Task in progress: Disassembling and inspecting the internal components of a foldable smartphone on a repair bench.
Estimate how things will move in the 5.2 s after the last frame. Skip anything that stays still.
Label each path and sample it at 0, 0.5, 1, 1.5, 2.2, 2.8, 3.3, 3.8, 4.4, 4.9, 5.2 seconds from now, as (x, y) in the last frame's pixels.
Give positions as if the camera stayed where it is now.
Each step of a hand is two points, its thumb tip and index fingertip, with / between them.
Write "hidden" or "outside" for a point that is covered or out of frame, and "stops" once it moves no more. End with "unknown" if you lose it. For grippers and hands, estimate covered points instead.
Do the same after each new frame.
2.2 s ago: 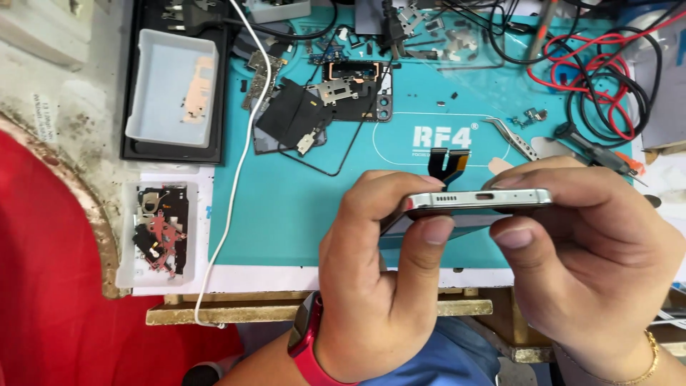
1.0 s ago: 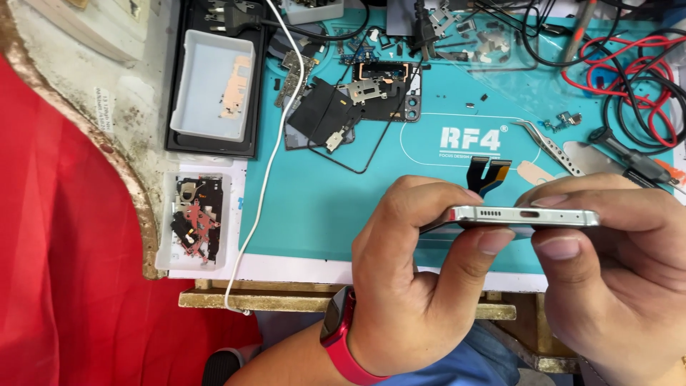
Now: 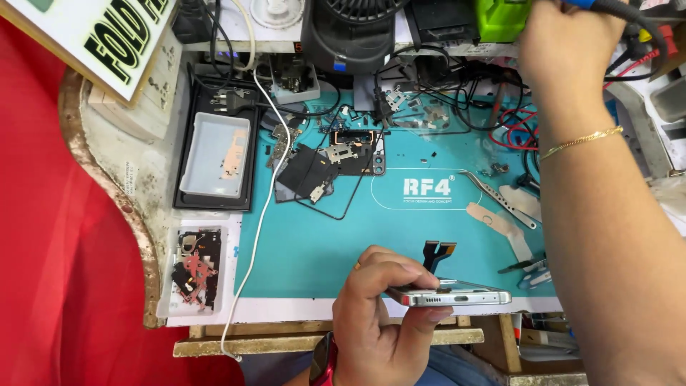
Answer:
opened silver foldable smartphone: (452, 296) (454, 292) (455, 285) (450, 265) (410, 238) (407, 234) (416, 233) (429, 247) (443, 269) (454, 275) (458, 290)
left hand: (440, 300)/(414, 275) (442, 296)/(416, 274) (440, 287)/(419, 273) (437, 273)/(415, 254) (422, 243)/(400, 220) (412, 243)/(398, 220) (404, 248)/(399, 219) (408, 254)/(404, 235) (435, 292)/(410, 252) (455, 283)/(433, 268) (456, 296)/(435, 280)
right hand: outside/(577, 23) outside (514, 11)/(550, 20) (524, 56)/(518, 47) (438, 242)/(436, 222) (433, 219)/(434, 212) (426, 225)/(440, 204) (426, 236)/(482, 155) (546, 130)/(548, 116) (484, 287)/(498, 254) (501, 309)/(496, 259)

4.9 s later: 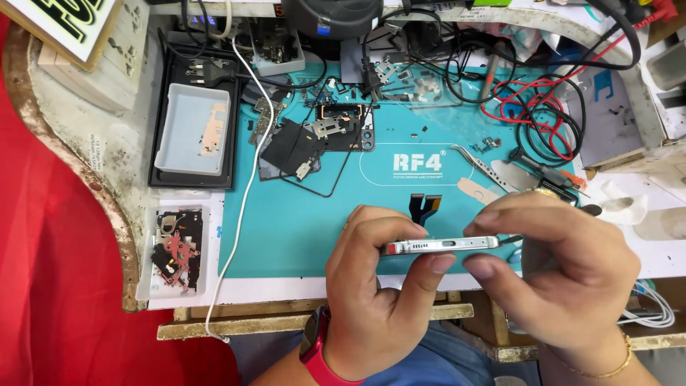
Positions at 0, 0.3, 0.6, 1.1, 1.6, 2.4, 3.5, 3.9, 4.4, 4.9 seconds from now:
opened silver foldable smartphone: (443, 246) (445, 258) (426, 316) (447, 250) (434, 241) (420, 225) (412, 225) (412, 224) (412, 224) (408, 218)
left hand: (444, 250)/(421, 237) (445, 265)/(424, 250) (427, 372)/(435, 372) (345, 305)/(356, 265) (339, 265)/(348, 235) (381, 270)/(360, 194) (357, 243)/(368, 214) (337, 230)/(362, 202) (302, 235)/(314, 219) (338, 252)/(356, 224)
right hand: (474, 257)/(489, 223) (491, 278)/(487, 229) (463, 287)/(416, 293) (480, 263)/(447, 224) (464, 239)/(437, 216) (428, 252)/(426, 226) (436, 307)/(422, 279) (375, 297)/(364, 265) (375, 276)/(359, 252) (425, 287)/(417, 274)

